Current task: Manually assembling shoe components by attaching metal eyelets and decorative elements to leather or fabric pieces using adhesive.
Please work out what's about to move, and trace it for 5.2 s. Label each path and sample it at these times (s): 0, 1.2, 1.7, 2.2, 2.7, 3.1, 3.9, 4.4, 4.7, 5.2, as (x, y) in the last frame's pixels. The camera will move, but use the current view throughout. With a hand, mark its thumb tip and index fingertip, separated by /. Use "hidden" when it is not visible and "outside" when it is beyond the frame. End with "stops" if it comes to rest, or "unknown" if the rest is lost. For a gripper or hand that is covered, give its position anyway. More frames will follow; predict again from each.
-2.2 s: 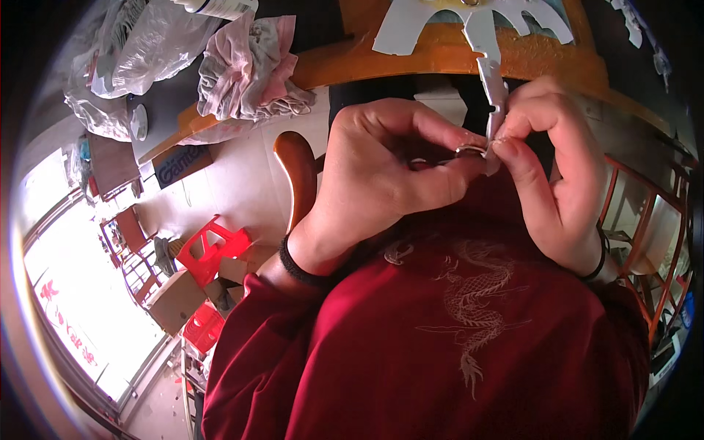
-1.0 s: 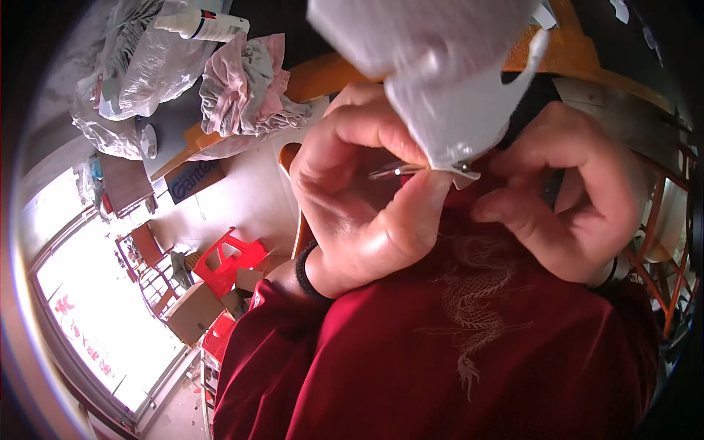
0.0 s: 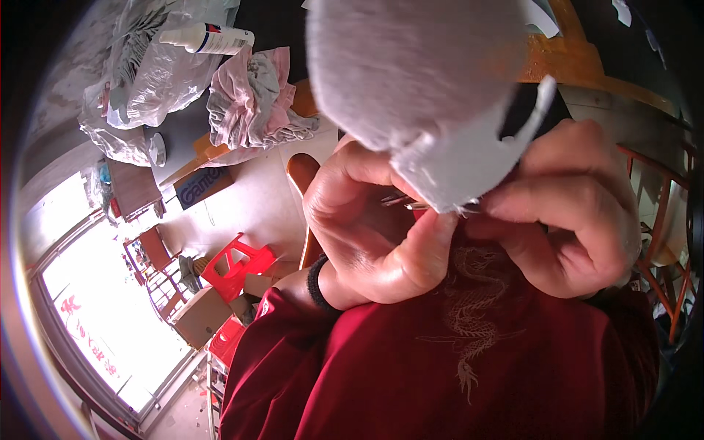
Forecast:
white cut-out shoe upper with metal ring ornament: (451, 148) (463, 144) (379, 68) (390, 133) (428, 107) (392, 87) (383, 130) (415, 95) (423, 111) (438, 120)
left hand: (436, 211)/(414, 154) (482, 221)/(482, 195) (382, 106)/(379, 123) (442, 166)/(422, 144) (423, 151)/(426, 174) (397, 137)/(408, 151) (419, 131)/(416, 124) (419, 116)/(411, 124) (420, 136)/(412, 143) (427, 143)/(427, 145)
right hand: (472, 216)/(507, 193) (504, 215)/(575, 189) (482, 176)/(495, 159) (486, 173)/(477, 163) (502, 172)/(512, 170) (464, 202)/(482, 175) (474, 131)/(461, 147) (469, 154)/(484, 153) (473, 173)/(475, 158) (488, 176)/(478, 164)

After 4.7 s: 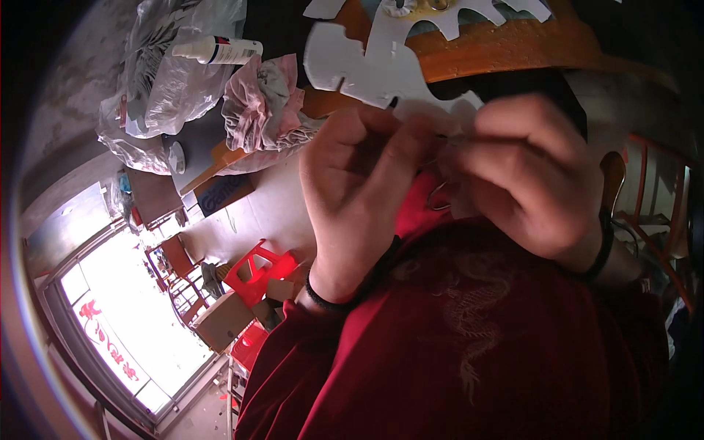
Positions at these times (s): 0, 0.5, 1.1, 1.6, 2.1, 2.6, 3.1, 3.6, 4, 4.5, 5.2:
white cut-out shoe upper with metal ring ornament: (418, 101) (433, 109) (432, 109) (397, 130) (416, 188) (422, 138) (421, 129) (446, 196) (437, 152) (464, 157) (449, 152)
left hand: (416, 125)/(410, 133) (424, 131)/(425, 134) (423, 123)/(415, 124) (405, 170)/(406, 131) (459, 196)/(436, 154) (456, 194)/(452, 162) (439, 212)/(444, 164) (466, 203)/(459, 170) (467, 200)/(446, 171) (432, 207)/(446, 200) (469, 187)/(465, 182)
right hand: (474, 160)/(470, 142) (490, 162)/(475, 148) (503, 176)/(519, 153) (486, 215)/(520, 158) (488, 219)/(534, 185) (523, 180)/(536, 167) (587, 186)/(590, 105) (499, 213)/(539, 175) (521, 188)/(543, 171) (513, 204)/(559, 117) (507, 198)/(519, 159)

